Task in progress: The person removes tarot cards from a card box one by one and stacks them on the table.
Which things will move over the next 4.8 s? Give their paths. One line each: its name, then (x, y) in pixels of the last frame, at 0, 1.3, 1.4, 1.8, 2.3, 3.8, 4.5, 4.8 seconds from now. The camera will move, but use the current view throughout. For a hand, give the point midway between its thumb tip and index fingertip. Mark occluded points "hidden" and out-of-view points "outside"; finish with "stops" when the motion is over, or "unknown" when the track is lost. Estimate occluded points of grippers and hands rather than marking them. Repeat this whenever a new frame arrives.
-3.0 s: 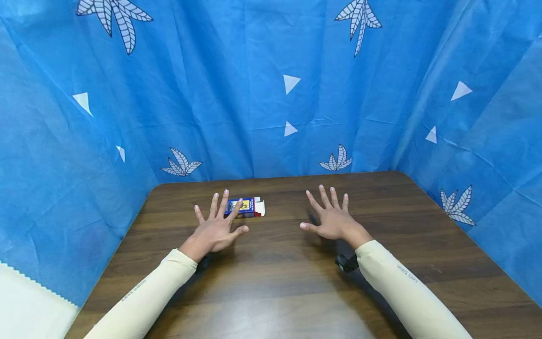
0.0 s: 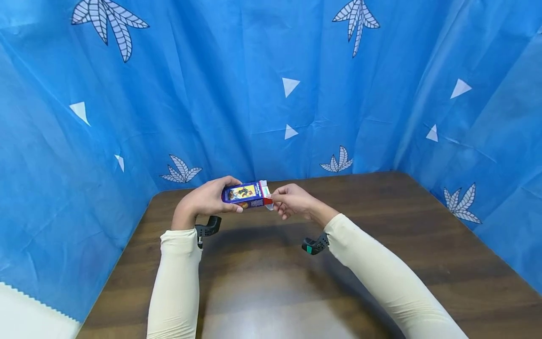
yellow tarot card with blue and red figure: hidden (315, 208) (318, 213) (319, 217) (316, 223) stops
right hand: (269, 203) (320, 192) (322, 198) (326, 207) (315, 201) (270, 203) (275, 201) (280, 197)

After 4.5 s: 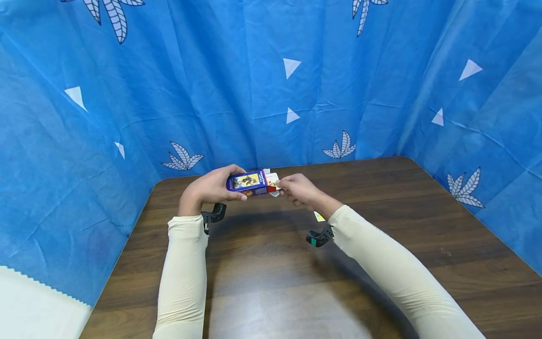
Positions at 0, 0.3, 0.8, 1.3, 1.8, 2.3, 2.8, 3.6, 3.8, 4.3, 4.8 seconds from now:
tarot card with orange-red robed figure: (272, 179) (276, 178) (281, 170) (299, 176) (324, 202) (321, 207) (322, 207) (321, 215) stops
right hand: (277, 189) (283, 184) (295, 173) (310, 165) (327, 186) (324, 193) (324, 194) (279, 179) (271, 187) (270, 193) (282, 191)

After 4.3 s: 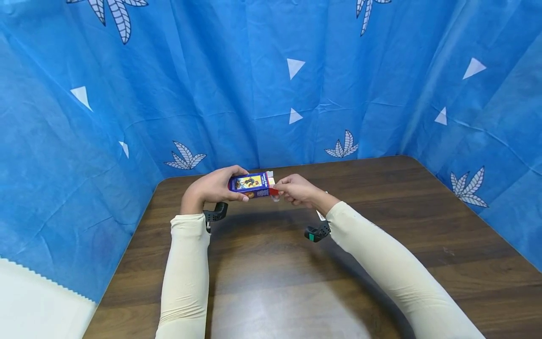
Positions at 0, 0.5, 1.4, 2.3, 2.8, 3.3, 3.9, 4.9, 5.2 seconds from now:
tarot card with purple, yellow and blue picture: (271, 182) (277, 183) (318, 181) (327, 204) (327, 208) (329, 209) (328, 217) stops
right hand: (272, 192) (284, 189) (323, 172) (325, 189) (326, 194) (329, 195) (300, 182) (282, 194) (286, 193)

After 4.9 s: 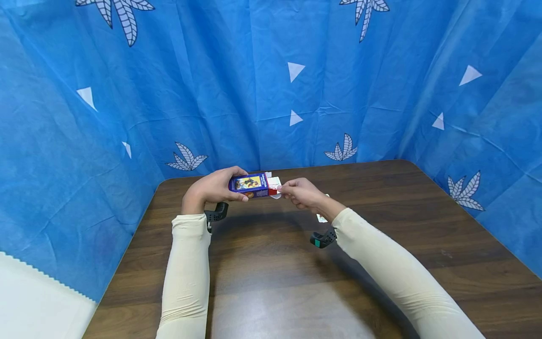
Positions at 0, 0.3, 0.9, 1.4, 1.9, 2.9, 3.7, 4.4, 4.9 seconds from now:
tarot card with red and multicolored picture: (274, 183) (276, 184) (280, 184) (287, 184) (320, 195) (325, 209) (324, 217) stops
right hand: (280, 194) (284, 193) (293, 192) (306, 189) (325, 183) (328, 198) (276, 183) (271, 195) (278, 196)

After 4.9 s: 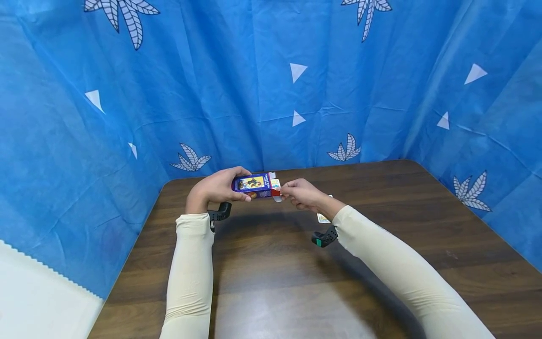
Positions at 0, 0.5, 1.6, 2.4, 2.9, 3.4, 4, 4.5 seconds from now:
tarot card with orange wheel on blue: (275, 184) (282, 184) (328, 196) (329, 208) (330, 209) (324, 214) stops
right hand: (280, 196) (293, 190) (332, 182) (329, 195) (330, 197) (322, 191) (277, 191) (274, 195)

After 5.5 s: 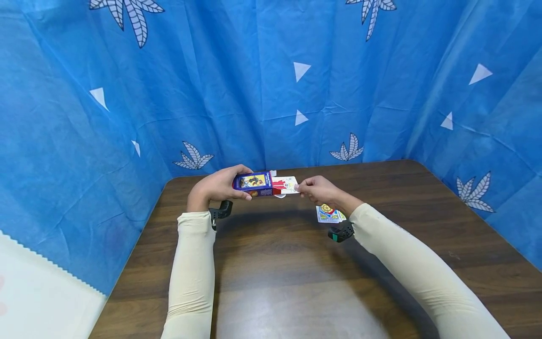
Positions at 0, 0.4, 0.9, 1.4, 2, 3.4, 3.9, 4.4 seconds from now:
white tarot card with red-robed figure: (285, 186) (289, 185) (325, 196) (328, 208) (328, 209) (324, 213) stops
white tarot card with thin red line: hidden hidden hidden hidden hidden (275, 183) (279, 185) (286, 183)
right hand: (297, 193) (305, 190) (328, 183) (332, 196) (334, 196) (275, 194) (286, 192) (300, 190)

